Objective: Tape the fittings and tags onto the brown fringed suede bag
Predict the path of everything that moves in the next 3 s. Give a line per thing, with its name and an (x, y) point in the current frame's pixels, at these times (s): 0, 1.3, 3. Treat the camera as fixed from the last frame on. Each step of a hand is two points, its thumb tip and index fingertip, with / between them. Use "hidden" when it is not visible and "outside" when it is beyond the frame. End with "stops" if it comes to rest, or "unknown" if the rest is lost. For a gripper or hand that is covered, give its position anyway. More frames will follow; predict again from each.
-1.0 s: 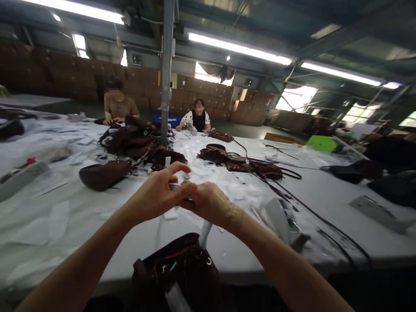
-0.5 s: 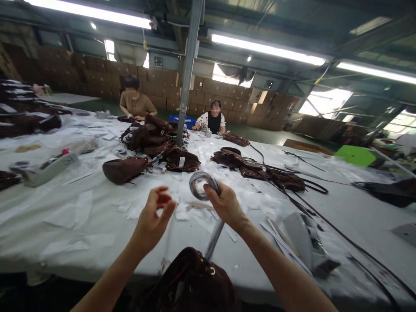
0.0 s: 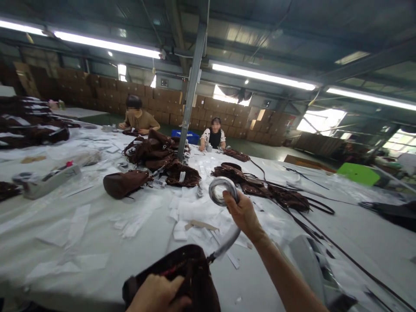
brown fringed suede bag: (179, 282) (180, 258) (189, 270)
right hand: (224, 193)/(227, 202) (193, 221)/(195, 228) (188, 251)/(194, 247)

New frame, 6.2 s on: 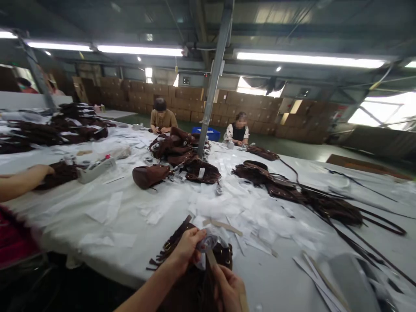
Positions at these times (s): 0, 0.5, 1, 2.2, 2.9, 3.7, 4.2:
brown fringed suede bag: (192, 276) (186, 272) (185, 274) (185, 272) (181, 261) (186, 272) (191, 272)
tan cardboard strip: (211, 258) (210, 246) (206, 246) (206, 246) (204, 245) (206, 243) hidden
left hand: (207, 228)/(204, 237) (211, 255)/(198, 228) (211, 258)/(209, 263) (212, 266)/(214, 270) (208, 241)/(204, 260) (213, 263)/(212, 261) (218, 264)/(211, 273)
right hand: (215, 260)/(208, 268) (208, 264)/(203, 261) (208, 267)/(206, 267) (217, 267)/(209, 255) (210, 263)/(204, 254) (208, 267)/(208, 244) (216, 259)/(212, 265)

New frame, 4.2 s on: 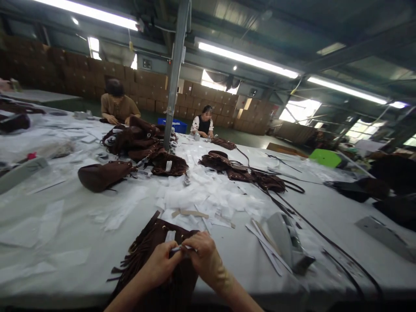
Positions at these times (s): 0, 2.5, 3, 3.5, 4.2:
brown fringed suede bag: (159, 264) hidden hidden (170, 252) (159, 270)
piece of clear tape: hidden hidden hidden (296, 286) (189, 251)
right hand: (184, 245)/(180, 251) (309, 248)/(308, 250) (318, 268)/(314, 270) (305, 288)/(305, 299) (193, 253)/(191, 264)

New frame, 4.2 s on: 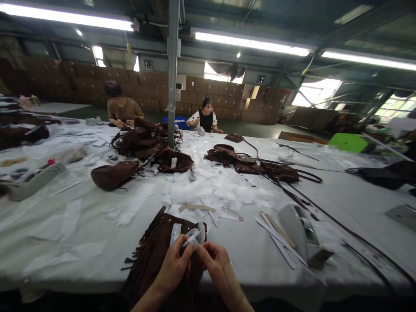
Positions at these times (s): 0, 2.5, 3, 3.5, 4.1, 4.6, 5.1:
brown fringed suede bag: (166, 260) hidden hidden (177, 247) (165, 259) (178, 260) (176, 253)
gray tape dispenser: (302, 235) (305, 236) (303, 241) (258, 231) stops
right hand: (197, 244)/(197, 255) (315, 245)/(326, 247) (323, 257)/(331, 255) (266, 247)/(281, 243) (193, 248)/(186, 246) (222, 206)/(225, 201) (200, 210)/(201, 206)

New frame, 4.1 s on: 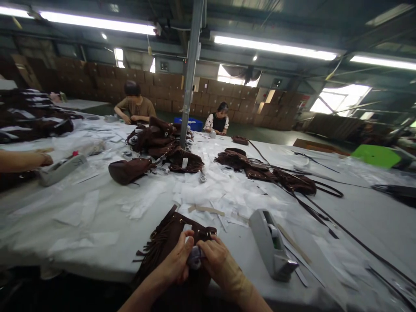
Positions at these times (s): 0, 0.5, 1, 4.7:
brown fringed suede bag: (176, 258) (186, 260) (186, 253) (203, 235)
left hand: (192, 234)/(194, 233) (168, 246)/(161, 232) (160, 213)/(160, 217) (196, 195)/(197, 197)
right hand: (203, 251)/(196, 248) (234, 211)/(236, 207) (211, 214)/(212, 209) (248, 191)/(244, 194)

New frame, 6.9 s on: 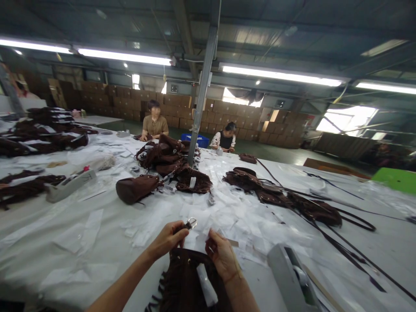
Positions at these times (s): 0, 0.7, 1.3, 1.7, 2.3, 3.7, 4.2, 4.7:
brown fringed suede bag: (194, 283) (192, 280) (192, 281) (191, 281) (185, 278) hidden hidden hidden
left hand: (190, 230)/(185, 236) (194, 237)/(194, 245) (193, 238)/(189, 245) (194, 238)/(190, 245) (190, 236)/(194, 226) unknown
right hand: (210, 228)/(210, 233) (209, 227)/(209, 232) (207, 229)/(207, 235) (205, 231)/(204, 237) (203, 232)/(198, 235) unknown

